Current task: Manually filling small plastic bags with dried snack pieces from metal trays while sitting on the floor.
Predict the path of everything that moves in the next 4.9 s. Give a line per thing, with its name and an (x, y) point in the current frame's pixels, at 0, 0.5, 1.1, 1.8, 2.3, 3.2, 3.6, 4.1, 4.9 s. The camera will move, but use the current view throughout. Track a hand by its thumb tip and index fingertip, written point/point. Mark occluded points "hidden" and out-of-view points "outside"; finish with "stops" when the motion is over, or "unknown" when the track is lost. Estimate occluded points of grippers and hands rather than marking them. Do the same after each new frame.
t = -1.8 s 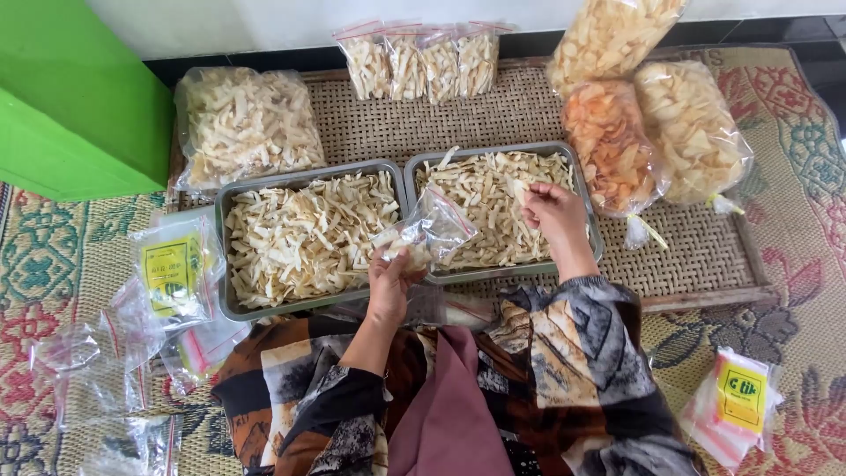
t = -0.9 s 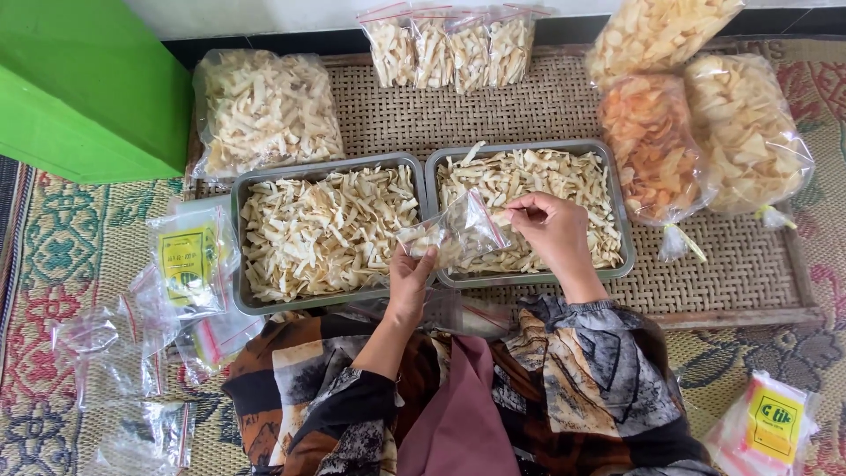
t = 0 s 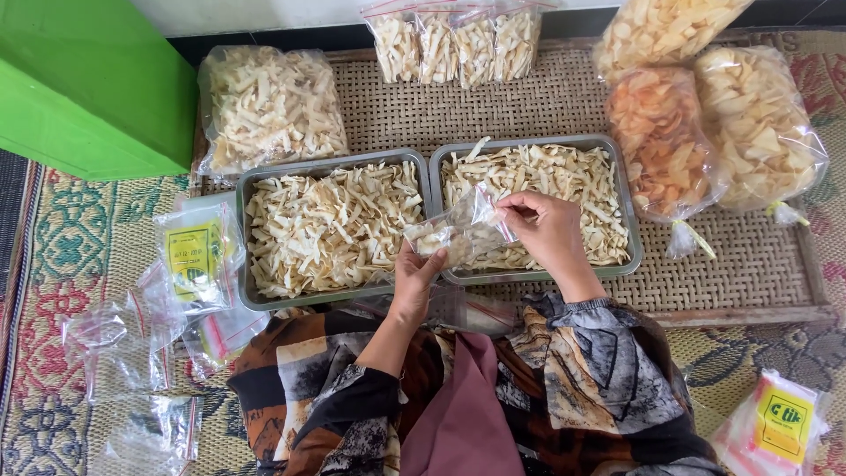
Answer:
small clear zip bag with red seal: (459, 230) (459, 236) (465, 237) (464, 239) (462, 243) (461, 241) (447, 217) (436, 219) (442, 221)
pale dried snack strip: (489, 216) (487, 226) (485, 226) (477, 227) (462, 236) hidden hidden hidden hidden
left hand: (447, 247)/(434, 225) (451, 249)/(438, 230) (459, 256)/(450, 228) (450, 252)/(449, 228) (456, 254)/(459, 235) (462, 262)/(456, 229) (429, 234)/(414, 220) (417, 249)/(407, 234) (421, 249)/(405, 242)
right hand: (503, 212)/(498, 208) (510, 227)/(499, 221) (509, 231)/(497, 223) (494, 232)/(485, 224) (486, 240)/(475, 223) (477, 243)/(468, 223) (517, 204)/(507, 185) (533, 226)/(543, 207) (548, 212)/(551, 201)

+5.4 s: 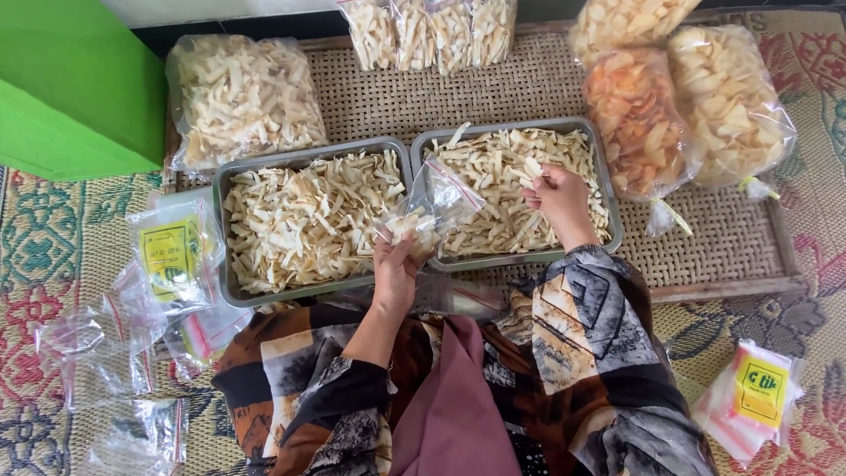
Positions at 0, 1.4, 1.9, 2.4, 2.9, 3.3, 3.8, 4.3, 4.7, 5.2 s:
small clear zip bag with red seal: (428, 209) (438, 220) (440, 219) (439, 228) (436, 226) (438, 231) stops
pale dried snack strip: (533, 169) (482, 196) (476, 193) (461, 208) (437, 208) (451, 219) (445, 221) (442, 225) stops
left hand: (407, 236)/(404, 222) (422, 237)/(418, 224) (419, 237)/(413, 224) (428, 240)/(422, 224) (425, 240)/(419, 221) (432, 239)/(422, 211) (433, 239)/(427, 216) stops
right hand: (539, 179)/(539, 167) (491, 192)/(490, 186) (487, 189)/(489, 184) (474, 210)/(469, 208) (471, 202)/(476, 234) (465, 218)/(466, 227) (456, 233)/(454, 224) stops

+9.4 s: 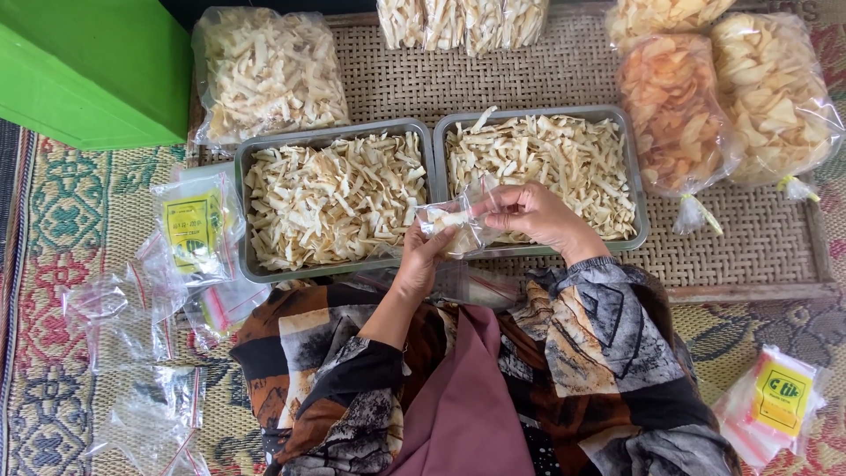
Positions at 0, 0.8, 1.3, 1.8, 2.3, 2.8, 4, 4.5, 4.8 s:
small clear zip bag with red seal: (459, 219) (460, 216) (451, 219) (458, 211) (444, 197) (444, 198) (453, 201) stops
left hand: (454, 226)/(450, 209) (448, 221)/(452, 223) (439, 221)/(447, 226) (436, 213)/(439, 207) (414, 208)/(421, 209) (415, 205)/(422, 208) (419, 216)/(420, 209) stops
right hand: (482, 222)/(471, 214) (475, 221)/(461, 198) (474, 230)/(462, 210) (495, 192)/(485, 192) (508, 217)/(500, 181) (538, 193)/(524, 186) (565, 166)/(567, 159) (570, 163)/(566, 152) (562, 164)/(559, 152)

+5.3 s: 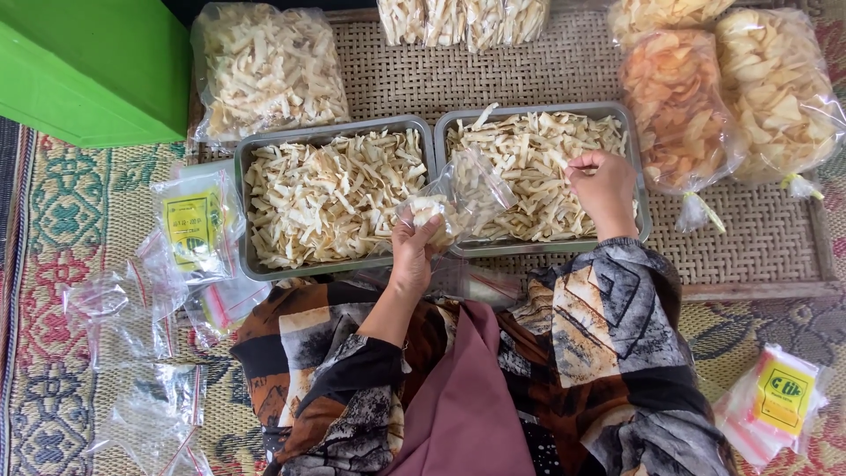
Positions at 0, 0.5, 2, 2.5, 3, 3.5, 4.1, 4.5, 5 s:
small clear zip bag with red seal: (457, 201) (455, 204) (461, 219) (464, 216) (462, 214) (446, 194) stops
pale dried snack strip: (571, 172) (510, 175) (453, 213) (452, 209) hidden hidden hidden hidden hidden
left hand: (439, 218)/(431, 203) (442, 217)/(434, 204) (470, 229)/(464, 215) (443, 218)/(453, 211) (438, 212)/(448, 212) (419, 214)/(432, 212) stops
right hand: (570, 172)/(569, 166) (530, 175)/(523, 169) (474, 212)/(471, 206) (480, 212)/(484, 209) (498, 178)/(475, 173) (565, 201)/(568, 200) (564, 190)/(557, 185) (539, 198)/(549, 177) (535, 187)/(539, 175)

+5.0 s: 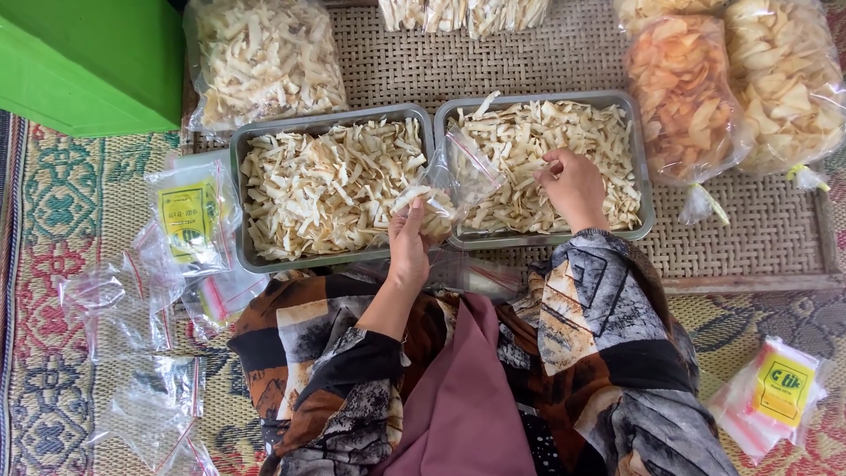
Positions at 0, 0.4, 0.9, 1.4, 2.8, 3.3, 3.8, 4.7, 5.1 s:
small clear zip bag with red seal: (447, 185) (446, 186) (446, 185) (447, 186) (458, 188) (465, 195) (472, 202) (453, 206) (447, 183)
pale dried snack strip: hidden hidden hidden hidden (522, 160) (507, 176) (488, 196) hidden hidden
left hand: (418, 206)/(430, 202) (419, 204)/(431, 201) (418, 203)/(429, 200) (419, 206)/(430, 203) (428, 204)/(438, 201) (435, 201)/(446, 201) (462, 216)/(454, 210) (456, 211)/(449, 211) (436, 202)/(413, 207)
right hand: (537, 178)/(541, 165) (541, 177)/(540, 171) (545, 171)/(541, 166) (548, 170)/(549, 167) (538, 162)/(544, 154) (524, 181)/(530, 172) (506, 198)/(508, 187) (479, 199)/(470, 179) (528, 162)/(526, 150)

